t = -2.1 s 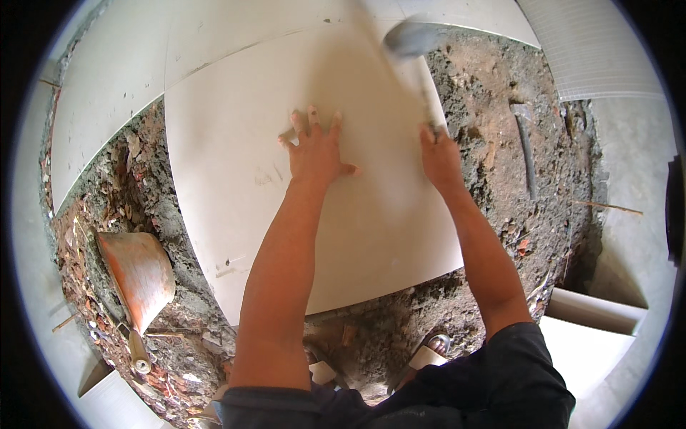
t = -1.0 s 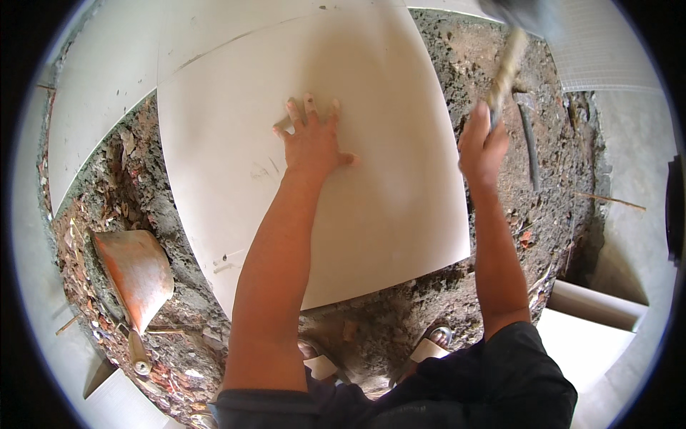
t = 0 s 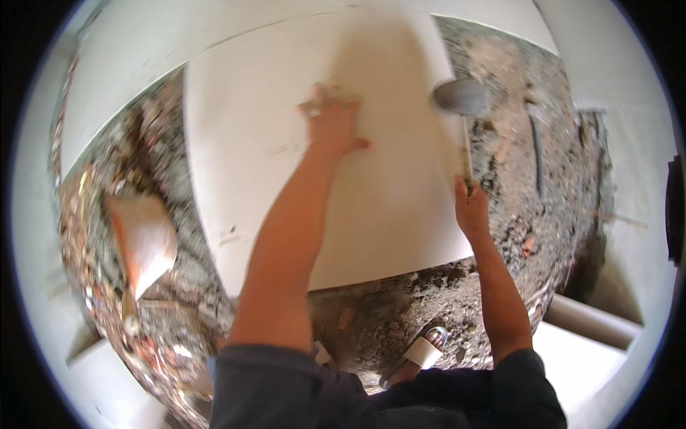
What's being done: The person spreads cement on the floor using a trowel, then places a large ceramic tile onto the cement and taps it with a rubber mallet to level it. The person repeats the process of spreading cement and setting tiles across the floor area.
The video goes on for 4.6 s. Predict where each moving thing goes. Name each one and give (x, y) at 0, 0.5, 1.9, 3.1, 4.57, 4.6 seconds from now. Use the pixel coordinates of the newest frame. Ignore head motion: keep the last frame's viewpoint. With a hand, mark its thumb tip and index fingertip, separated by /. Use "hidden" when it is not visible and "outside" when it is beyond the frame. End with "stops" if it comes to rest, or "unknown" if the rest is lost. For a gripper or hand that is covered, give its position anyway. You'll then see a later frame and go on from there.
rubber mallet with wooden handle: (463, 120) (370, 134) (347, 196) (265, 182) (459, 209) (466, 205)
left hand: (366, 148)/(356, 92) (305, 201)/(262, 157) (311, 239)/(261, 203) (311, 240)/(260, 203) unknown
right hand: (464, 174)/(469, 180) (409, 182)/(417, 179) (369, 243)/(383, 224) (305, 222)/(326, 214) (426, 273)/(433, 271) (427, 275)/(433, 271)

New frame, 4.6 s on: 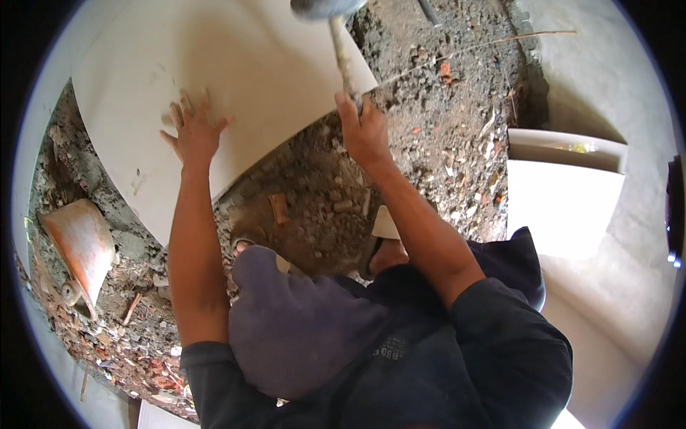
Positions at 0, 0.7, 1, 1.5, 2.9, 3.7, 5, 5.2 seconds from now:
rubber mallet with wooden handle: (337, 30) (295, 72) (241, 34) (221, 79) (154, 23) hidden hidden (88, 36)
right hand: (330, 112)/(340, 112) (321, 123)/(331, 114) (286, 117)/(295, 112) (246, 133)/(260, 125) (185, 29)/(201, 29) (146, 17)/(162, 14) (114, 41)/(133, 35) (126, 37)/(145, 30)

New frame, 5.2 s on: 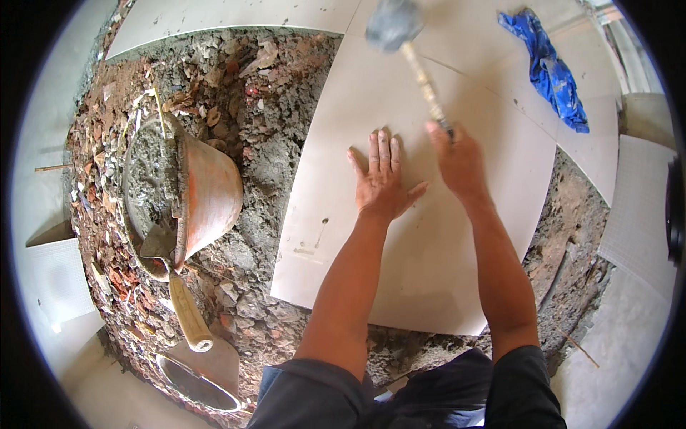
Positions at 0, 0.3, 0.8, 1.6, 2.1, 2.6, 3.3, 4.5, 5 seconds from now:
rubber mallet with wooden handle: (408, 53) (494, 104) (578, 128) (461, 206) (572, 259) (594, 223) (606, 237) (545, 290) (571, 268)
left hand: (424, 185)/(393, 138) (424, 184)/(396, 136) (422, 182)/(395, 134) (405, 191)/(379, 139) unknown
right hand: (433, 137)/(442, 148) (484, 176)/(487, 185) (498, 179)/(499, 186) (448, 259)/(455, 264) (519, 262)/(515, 260) (543, 256)/(534, 260) (546, 246)/(538, 249) (520, 309)/(517, 307) (516, 298)/(514, 297)

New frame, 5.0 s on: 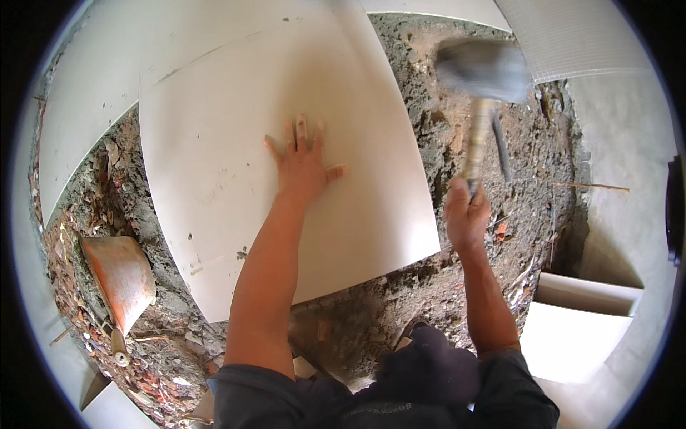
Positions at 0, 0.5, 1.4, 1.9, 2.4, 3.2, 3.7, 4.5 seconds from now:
rubber mallet with wooden handle: (481, 103) (405, 84) (408, 96) (406, 91) (480, 87) (385, 107) (467, 52) (410, 38)
right hand: (439, 183)/(441, 183) (418, 141)/(425, 150) (421, 155)/(428, 156) (411, 149)/(414, 155) (438, 176)/(440, 177) (422, 143)/(434, 143) (421, 132)/(425, 142) (419, 108)/(425, 124)

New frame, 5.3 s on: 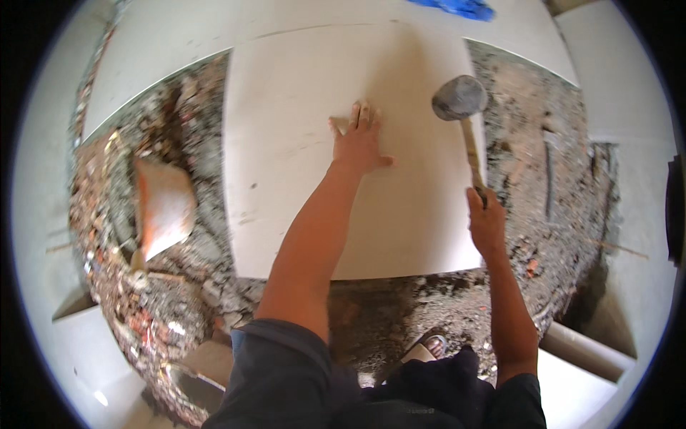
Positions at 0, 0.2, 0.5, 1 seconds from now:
rubber mallet with wooden handle: (466, 122) (470, 112) (403, 80) (347, 85)
left hand: (388, 164)/(371, 114) (332, 180)/(297, 137) (333, 179)/(297, 136) unknown
right hand: (470, 189)/(474, 195) (450, 187)/(452, 184) (408, 160)/(419, 164) (367, 148)/(386, 156)

